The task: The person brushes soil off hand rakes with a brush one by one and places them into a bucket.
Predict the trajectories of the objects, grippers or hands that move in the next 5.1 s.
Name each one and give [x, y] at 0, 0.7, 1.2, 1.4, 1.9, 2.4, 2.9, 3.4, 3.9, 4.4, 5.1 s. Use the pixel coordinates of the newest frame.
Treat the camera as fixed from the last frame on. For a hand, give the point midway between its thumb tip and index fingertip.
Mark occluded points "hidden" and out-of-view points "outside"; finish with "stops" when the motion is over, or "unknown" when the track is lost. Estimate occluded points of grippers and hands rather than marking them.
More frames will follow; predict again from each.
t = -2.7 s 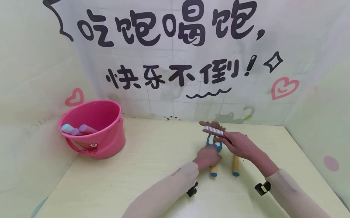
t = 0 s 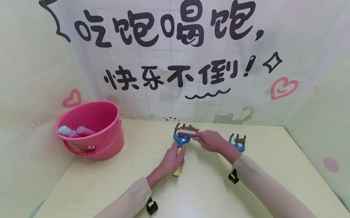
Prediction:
brown brush with white bristles: [193, 133] [194, 131] [195, 131] [195, 131] [200, 128] [196, 133] [193, 131] [193, 130] [195, 129] [195, 129] [194, 133]
right hand: [191, 140] [193, 137] [194, 137] [194, 136] [197, 134] [194, 139] [191, 134] [192, 134] stops

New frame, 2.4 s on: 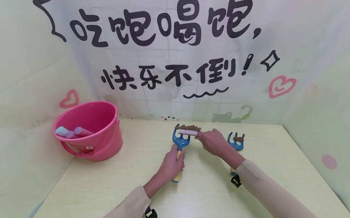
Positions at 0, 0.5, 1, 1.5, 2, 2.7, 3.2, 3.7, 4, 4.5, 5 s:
brown brush with white bristles: [194, 133] [192, 130] [191, 129] [193, 129] [193, 128] [193, 133] [200, 130] [205, 132] [208, 134] [210, 137] [210, 137]
blue hand rake with yellow handle: [179, 153] [177, 152] [177, 151] [178, 150] [179, 149] [178, 148] [173, 149] [169, 149] [164, 147] [156, 146] [152, 146]
left hand: [179, 152] [177, 151] [177, 149] [178, 147] [178, 146] [178, 145] [174, 147] [169, 147] [164, 146] [156, 144] [152, 143]
right hand: [193, 138] [190, 134] [191, 134] [192, 132] [193, 132] [193, 133] [198, 132] [202, 137] [205, 139] stops

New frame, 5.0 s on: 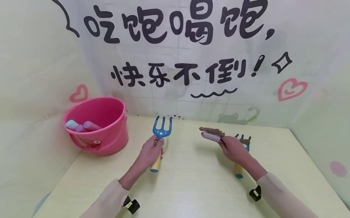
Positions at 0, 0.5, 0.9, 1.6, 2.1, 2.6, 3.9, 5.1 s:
blue hand rake with yellow handle: [159, 144] [155, 140] [147, 136] [131, 132] [123, 130] [116, 126] [95, 116] [94, 113]
left hand: [159, 141] [155, 137] [147, 133] [132, 129] [125, 128] [117, 125] [98, 115] [94, 118]
right hand: [212, 140] [214, 144] [214, 145] [213, 146] [214, 146] [214, 146] stops

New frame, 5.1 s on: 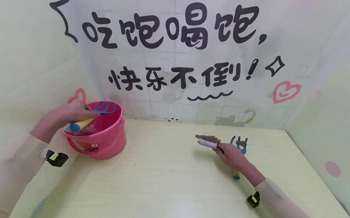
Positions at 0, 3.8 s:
blue hand rake with yellow handle: [92, 116] [99, 130]
left hand: [92, 121] [101, 115]

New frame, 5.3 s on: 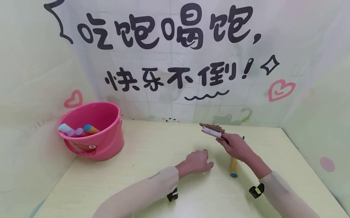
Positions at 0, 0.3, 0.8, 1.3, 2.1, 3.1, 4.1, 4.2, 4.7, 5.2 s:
brown brush with white bristles: [217, 134] [218, 132] [219, 129] [221, 130] [224, 131] [225, 133] [220, 135] [220, 135] [218, 134] [215, 134]
blue hand rake with yellow handle: [235, 158] [235, 158] [235, 158] [235, 157] [225, 154] [186, 142] [171, 144] [170, 144] [169, 146] [169, 149]
left hand: [204, 162] [212, 157] [226, 155] [233, 155] [223, 156] [183, 139] [169, 142] [168, 142] [168, 145] [168, 146]

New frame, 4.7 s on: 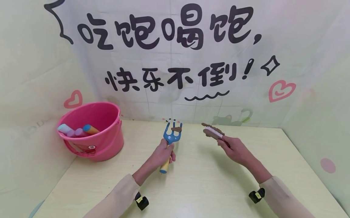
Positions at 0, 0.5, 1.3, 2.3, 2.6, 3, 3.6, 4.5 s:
brown brush with white bristles: [218, 134] [215, 134] [205, 133] [185, 137] stops
blue hand rake with yellow handle: [168, 147] [169, 149] [169, 153] [170, 155] stops
left hand: [167, 145] [168, 146] [168, 148] [169, 151] stops
right hand: [213, 144] [209, 143] [201, 142] [183, 145] [183, 145] [183, 143] stops

